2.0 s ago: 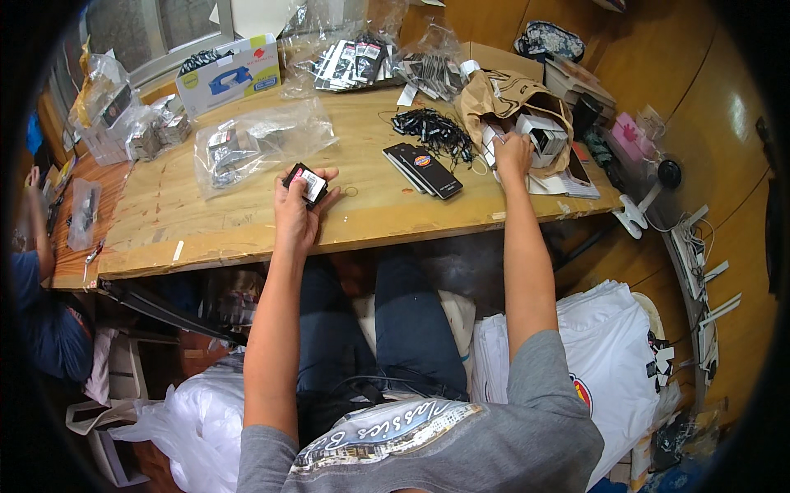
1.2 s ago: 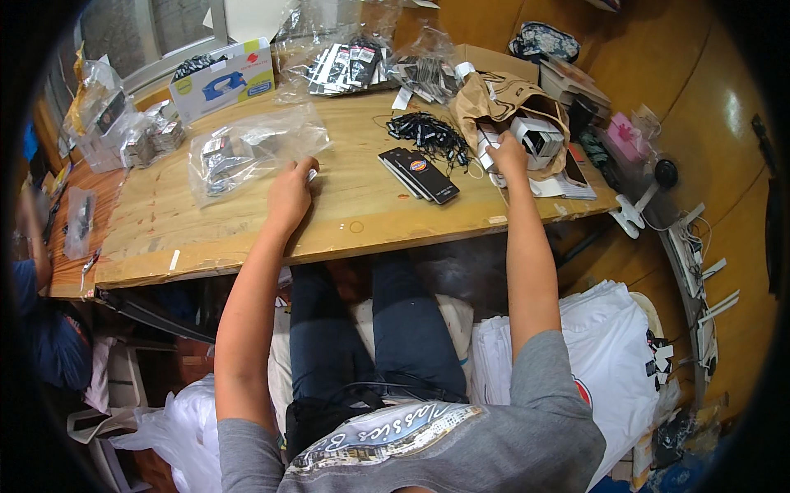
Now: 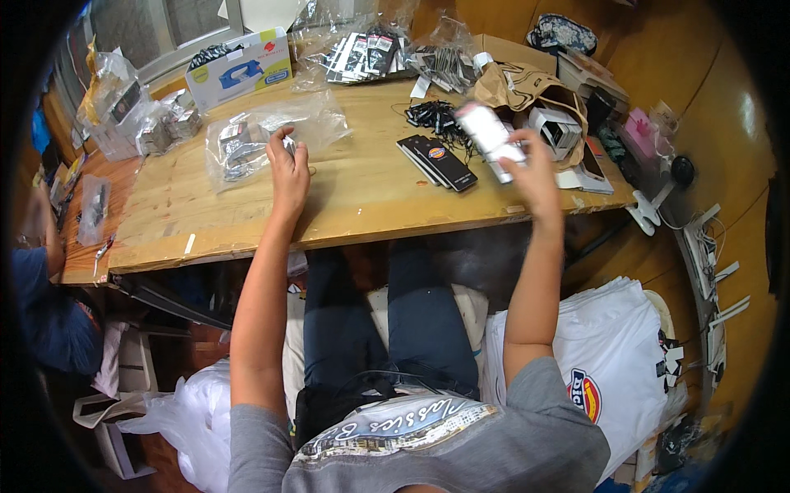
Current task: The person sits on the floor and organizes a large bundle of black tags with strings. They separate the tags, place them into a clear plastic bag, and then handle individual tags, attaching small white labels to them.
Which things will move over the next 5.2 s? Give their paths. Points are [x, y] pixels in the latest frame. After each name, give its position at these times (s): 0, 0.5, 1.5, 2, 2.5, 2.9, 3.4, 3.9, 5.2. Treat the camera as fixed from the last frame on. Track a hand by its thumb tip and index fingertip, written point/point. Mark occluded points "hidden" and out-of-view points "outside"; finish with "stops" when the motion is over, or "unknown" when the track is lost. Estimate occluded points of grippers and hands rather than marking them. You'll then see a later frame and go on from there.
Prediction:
stack of small barcode tags: [290, 145] [312, 165] [439, 172] [449, 176] stops
stack of long white tags: [491, 139] [376, 181] [376, 181] [358, 180] stops
long white tag: hidden hidden hidden [354, 177] [328, 157] [330, 182] [348, 227] [361, 221] [399, 281]
black Dickies tag: [443, 160] [443, 160] [443, 160] [443, 160] [392, 167] [390, 161] [387, 161] [393, 161] [403, 242]
left hand: [301, 142]/[288, 128] [301, 153]/[308, 142] [418, 163]/[402, 133] [353, 172]/[325, 144] [311, 141]/[306, 134] [310, 158]/[316, 154] [333, 196]/[337, 190] [339, 195]/[348, 185] [392, 227]/[401, 223]
right hand: [498, 161]/[506, 142] [402, 175]/[414, 154] [442, 176]/[450, 149] [451, 172]/[460, 160] [392, 165]/[408, 158] [390, 155]/[405, 151] [390, 148]/[400, 145] [396, 148]/[399, 148] [454, 173]/[459, 168]

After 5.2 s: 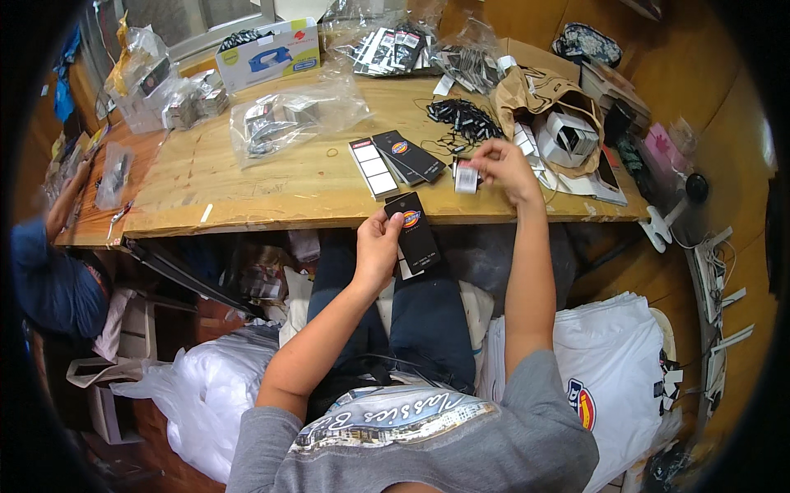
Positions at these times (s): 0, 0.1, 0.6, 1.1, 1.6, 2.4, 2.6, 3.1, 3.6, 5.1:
long white tag: [405, 267] [412, 270] [399, 274] [396, 270] [362, 299] [370, 309] [378, 309] [363, 313] hidden [397, 281]
black Dickies tag: [413, 232] [419, 234] [411, 243] [420, 240] [388, 282] [374, 282] [373, 276] [373, 281] [379, 274] [401, 268]
small barcode tag: [467, 179] [441, 215] [407, 232] [411, 231] [388, 271] [377, 272] [374, 267] [386, 268] [393, 265] hidden
black tag string: hidden hidden [460, 133] [507, 64] [425, 246] [469, 210] [436, 237] [397, 263] [401, 261] [411, 267]
left hand: [403, 214]/[412, 211] [411, 215]/[419, 211] [401, 218]/[410, 215] [403, 218]/[414, 211] [387, 257]/[396, 252] [370, 257]/[378, 250] [366, 250]/[374, 242] [379, 271]/[376, 254] [382, 277]/[388, 259] [382, 292]/[391, 268]
right hand: [467, 167]/[472, 163] [447, 196]/[452, 193] [466, 147]/[461, 144] [501, 73]/[495, 64] [444, 243]/[440, 236] [480, 209]/[471, 208] [438, 238]/[428, 228] [398, 265]/[400, 264] [400, 266]/[404, 268] [404, 276]/[414, 276]

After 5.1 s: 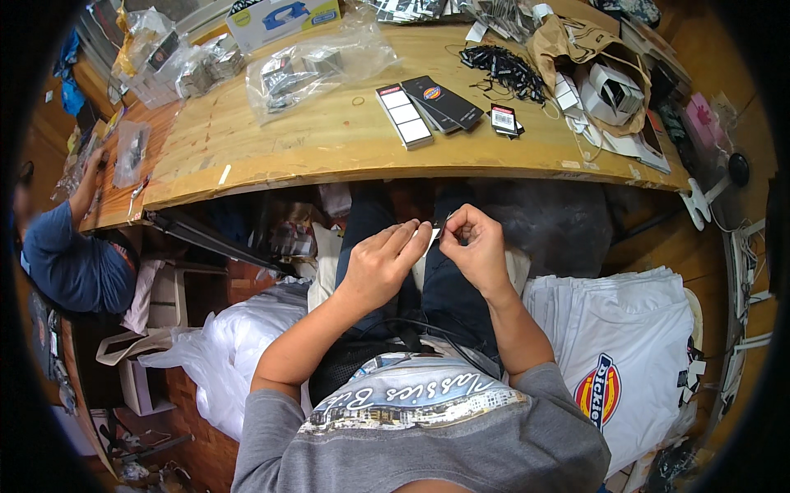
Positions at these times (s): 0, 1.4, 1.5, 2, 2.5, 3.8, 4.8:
long white tag: [431, 239] [390, 257] [387, 259] [386, 272] [386, 284] [414, 265] hidden
black Dickies tag: [436, 227] [420, 233] [404, 244] [382, 219] [387, 284] [422, 259] [411, 259]
small barcode tag: hidden [428, 225] [417, 234] [386, 219] hidden hidden [415, 259]
black tag string: [446, 223] [432, 230] [419, 238] [416, 235] [411, 246] [445, 228] [419, 240]
left hand: [414, 250]/[424, 225] [413, 234]/[419, 225] [408, 231]/[412, 228] [376, 216]/[376, 214] [399, 231]/[398, 233] [423, 232]/[430, 223] [387, 156]/[415, 155]
right hand: [438, 233]/[449, 233] [428, 238]/[434, 237] [422, 243]/[426, 240] [434, 241]/[432, 233] [419, 248]/[416, 240] [455, 229]/[454, 219] [422, 246]/[426, 237]

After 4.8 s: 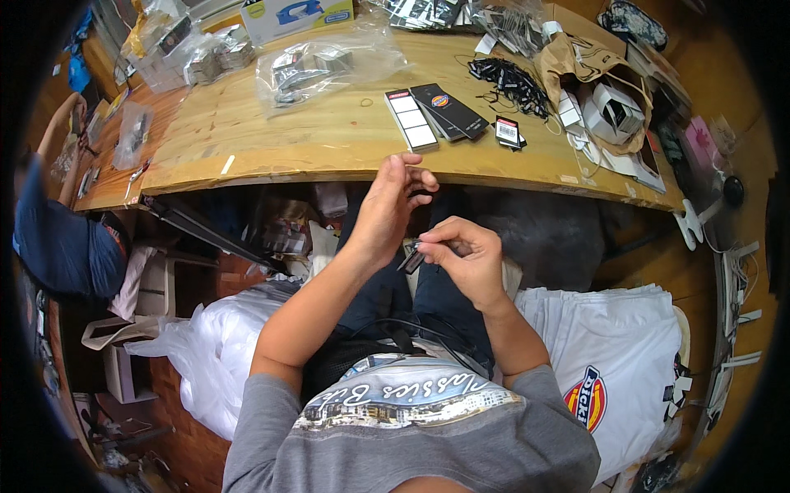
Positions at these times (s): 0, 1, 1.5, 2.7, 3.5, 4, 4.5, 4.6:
long white tag: hidden [332, 175] [299, 210] [332, 108] stops
black Dickies tag: [411, 261] [351, 178] [333, 210] [343, 123] stops
small barcode tag: [415, 261] [368, 173] [358, 214] hidden [346, 134] stops
black tag string: [420, 243] [403, 205] [405, 220] hidden [333, 168] stops
long white tag: hidden hidden hidden [408, 110] [413, 188] [431, 202] [441, 206] [442, 205]
black Dickies tag: [449, 110] [449, 110] [449, 110] [454, 102] [428, 144] [439, 154] [445, 159] [445, 158]
left hand: [395, 159]/[421, 160] [411, 220]/[369, 173] [330, 199]/[368, 184] [399, 105]/[389, 71] [424, 106]/[431, 104] [435, 117]/[439, 118] [437, 126]/[441, 127] [438, 125]/[442, 127]
right hand: [423, 249]/[427, 240] [416, 208]/[419, 197] [424, 220]/[425, 209] [461, 99]/[469, 101] [502, 130]/[511, 119] [504, 118]/[508, 112] [515, 111]/[514, 109] [516, 110]/[515, 109]

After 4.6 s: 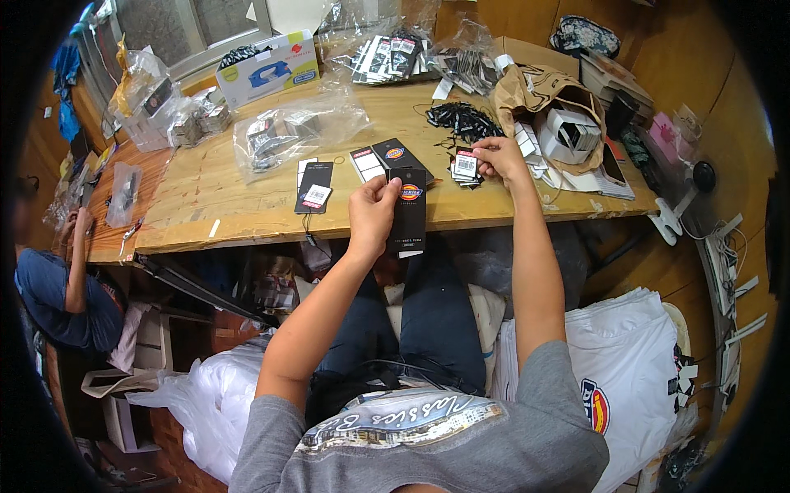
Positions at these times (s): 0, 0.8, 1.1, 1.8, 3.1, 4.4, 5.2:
stack of small barcode tags: [467, 177] [455, 170] [442, 175] stops
long white tag: [410, 253] [406, 264] [405, 270] [402, 264] [369, 314] [365, 255] [375, 250]
black Dickies tag: [407, 210] [407, 225] [410, 229] [407, 227] [373, 282] [366, 253] [378, 252]
small barcode tag: [465, 164] [407, 204] [410, 209] [413, 205] [391, 265] [382, 249] [390, 256]
black tag string: hidden hidden [489, 142] [491, 86] [425, 211] [397, 240] [402, 247]
left hand: [398, 180]/[403, 180] [400, 191]/[403, 195] [403, 198]/[405, 199] [403, 194]/[409, 192] [384, 253]/[389, 246] [375, 255]/[367, 241] [372, 264]/[373, 243]
right hand: [474, 152]/[473, 150] [453, 172]/[461, 161] [499, 141]/[492, 139] [495, 92]/[492, 83] [472, 163]/[461, 168] [396, 246]/[402, 248] [400, 252]/[409, 250]

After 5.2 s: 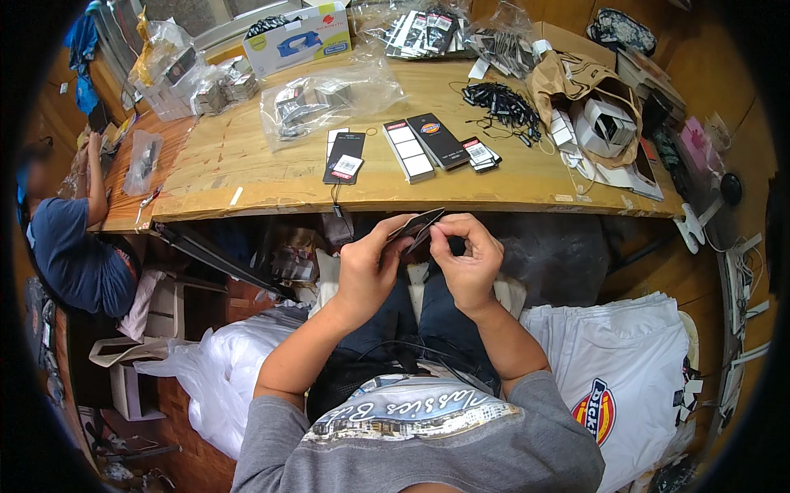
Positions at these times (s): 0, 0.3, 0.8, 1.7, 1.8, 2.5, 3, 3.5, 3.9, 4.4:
long white tag: [407, 226] [419, 233] [407, 239] [398, 281] [378, 275] [419, 269] [412, 291] [413, 276] [424, 276] [433, 282]
black Dickies tag: [417, 227] [424, 229] [417, 235] [402, 261] [382, 253] [422, 266] [422, 278] [421, 273] [435, 283] [451, 255]
small barcode tag: [422, 233] [432, 222] [426, 229] [408, 234] [388, 239] [384, 252] hidden hidden hidden [453, 231]
black tag string: [436, 224] [435, 224] [427, 235] [412, 241] [401, 248] [456, 259] [447, 236] [446, 241] [451, 227] [444, 197]
left hand: [402, 240]/[405, 218] [403, 249]/[421, 222] [402, 234]/[404, 221] [404, 236]/[400, 235] [380, 229]/[378, 227] [387, 234]/[393, 226] [424, 245]/[417, 225] [431, 244]/[419, 226] [425, 243]/[428, 224] [451, 233]/[465, 225]
right hand: [434, 229]/[443, 228] [435, 229]/[444, 227] [428, 240]/[436, 237] [416, 246]/[418, 239] [416, 255]/[413, 247] [454, 254]/[451, 244] [452, 237]/[456, 223] [446, 246]/[453, 232] [455, 227]/[462, 215] [448, 177]/[445, 175]

